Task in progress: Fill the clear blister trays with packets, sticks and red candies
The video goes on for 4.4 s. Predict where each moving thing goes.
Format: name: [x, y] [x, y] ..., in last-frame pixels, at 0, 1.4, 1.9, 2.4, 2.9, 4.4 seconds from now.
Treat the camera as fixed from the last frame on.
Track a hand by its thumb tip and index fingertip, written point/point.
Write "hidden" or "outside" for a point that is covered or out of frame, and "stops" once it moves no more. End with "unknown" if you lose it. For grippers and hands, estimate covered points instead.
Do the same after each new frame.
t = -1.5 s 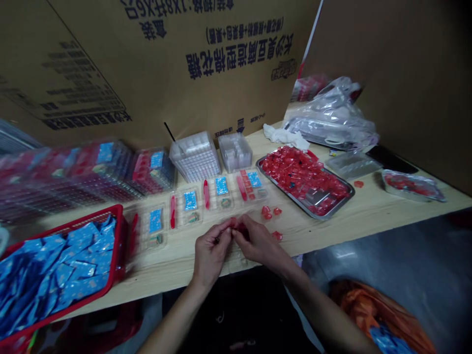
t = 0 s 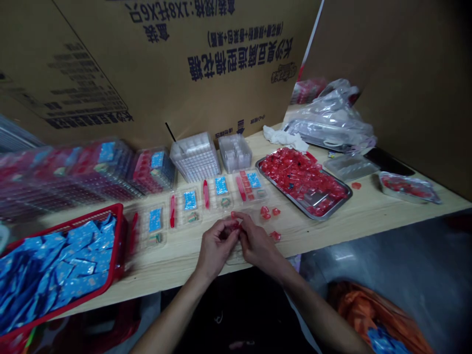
red wrapped candy: [275, 236] [275, 236] [275, 236] [275, 236] [275, 236] [234, 237]
left hand: [238, 230]/[239, 222] [236, 229]/[236, 223] [234, 233]/[235, 225] [229, 233]/[231, 225] [240, 248]/[250, 245] [236, 228]/[236, 228]
right hand: [241, 235]/[233, 215] [236, 232]/[236, 232] [237, 233]/[234, 234] [238, 231]/[236, 230] [248, 232]/[241, 226] [240, 233]/[239, 234]

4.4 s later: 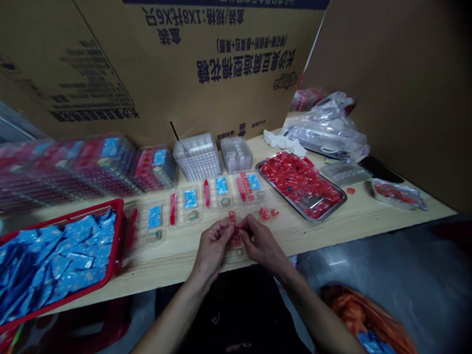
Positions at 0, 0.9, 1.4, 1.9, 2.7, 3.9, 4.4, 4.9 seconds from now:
clear blister tray: [235, 242] [235, 242] [234, 234] [229, 242] [205, 214] [215, 188] stops
stack of clear blister trays: [345, 172] [345, 172] [345, 172] [345, 172] [345, 172] [345, 172] [349, 159] [299, 158]
red wrapped candy: [232, 214] [232, 214] [232, 214] [225, 221] [214, 203] hidden hidden hidden
red wrapped candy: [234, 223] [234, 223] [234, 223] [227, 230] [217, 210] hidden hidden hidden
red wrapped candy: [236, 234] [238, 242] [236, 242] [226, 250] [205, 221] hidden hidden hidden
left hand: [238, 225]/[237, 226] [233, 246]/[235, 242] [233, 260]/[245, 257] [222, 282]/[236, 271] [183, 229]/[175, 205] [227, 211]/[219, 188] unknown
right hand: [241, 231]/[240, 232] [246, 234]/[240, 229] [247, 234]/[239, 230] [262, 243]/[236, 225] [235, 214]/[230, 215] unknown

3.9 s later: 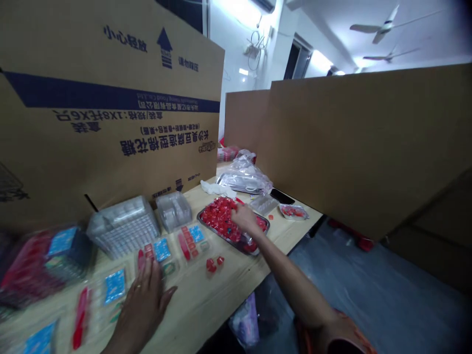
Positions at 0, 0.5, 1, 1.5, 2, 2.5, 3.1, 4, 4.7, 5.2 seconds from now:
stack of clear blister trays: [263, 204] [264, 198] [228, 208] [190, 249] [172, 268] [163, 273] [154, 282] [193, 271] [178, 286] [180, 279]
clear blister tray: hidden hidden hidden hidden hidden hidden hidden [169, 328] [167, 343] [167, 343]

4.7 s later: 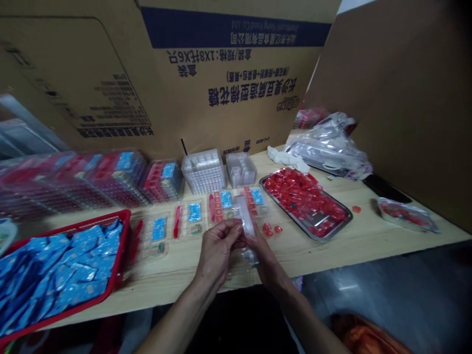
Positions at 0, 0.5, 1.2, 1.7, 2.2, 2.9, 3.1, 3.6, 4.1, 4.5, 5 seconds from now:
stack of clear blister trays: [246, 229] [250, 224] [341, 190] [343, 195] stops
clear blister tray: [236, 269] [236, 269] [236, 269] [229, 268] [249, 260] [256, 254] stops
clear blister tray: hidden hidden [198, 270] [197, 275] [209, 268] [216, 260] [215, 260] [215, 266] [204, 268] [207, 262] [211, 263]
red wrapped candy: [268, 230] [268, 230] [268, 230] [268, 230] [268, 230] [268, 230] [268, 230] [214, 245] [201, 239] [203, 239] [206, 240]
red wrapped candy: [278, 229] [278, 229] [278, 229] [278, 229] [278, 229] [278, 229] [278, 229] [278, 229] [278, 229] [278, 229] [264, 227]
left hand: [247, 227]/[242, 224] [250, 222]/[248, 224] [161, 307]/[179, 292] [196, 333]/[206, 298] [214, 312]/[215, 281] [229, 288]/[240, 265] [231, 271]/[235, 257] [215, 244]/[216, 239] [201, 242]/[206, 238] [204, 242]/[212, 241] [239, 234]/[240, 231]

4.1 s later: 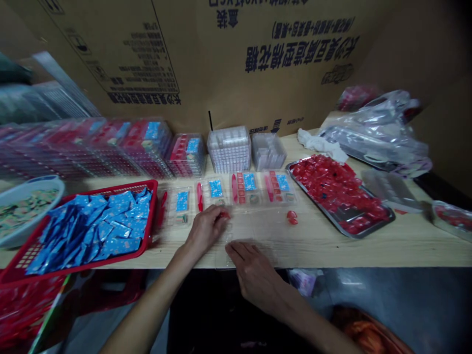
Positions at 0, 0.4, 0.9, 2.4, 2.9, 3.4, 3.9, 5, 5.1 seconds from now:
red wrapped candy: [292, 217] [292, 217] [291, 212] hidden hidden hidden hidden [238, 226] [235, 225]
left hand: [224, 218]/[229, 215] [226, 219]/[234, 219] [265, 216]/[266, 213] [231, 229]/[232, 230] [226, 217]/[224, 214] [225, 222]/[225, 219] [226, 222]/[224, 217] [241, 231]/[243, 223] [239, 227]/[239, 219]
right hand: [239, 267]/[224, 249] [241, 267]/[225, 249] [288, 212]/[286, 212] [236, 248]/[228, 248] [235, 247]/[229, 247] [235, 243]/[222, 225] [242, 242]/[224, 221] [244, 230]/[237, 222] [245, 230]/[239, 219]

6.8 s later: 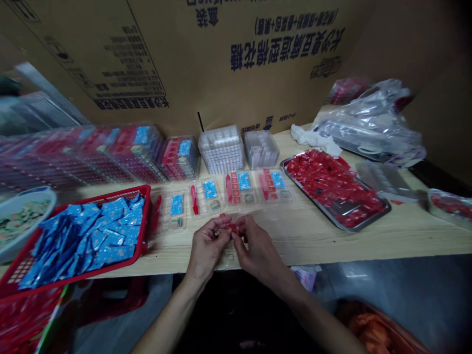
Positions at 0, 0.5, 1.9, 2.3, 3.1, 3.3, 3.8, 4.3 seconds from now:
clear blister tray: [226, 247] [226, 247] [226, 247] [226, 247] [219, 243] [219, 243] [220, 237] [220, 237]
red wrapped candy: [232, 228] [236, 227] hidden [217, 225] [217, 225] [217, 225] [217, 225] hidden
red wrapped candy: [396, 203] [396, 203] [411, 188] [415, 200] [425, 224] stops
right hand: [236, 234]/[235, 228] [242, 228]/[239, 233] [411, 202]/[398, 193] [399, 194]/[400, 193] [225, 246]/[215, 243] [222, 254]/[213, 251] [326, 189]/[324, 172] [347, 171]/[344, 169]

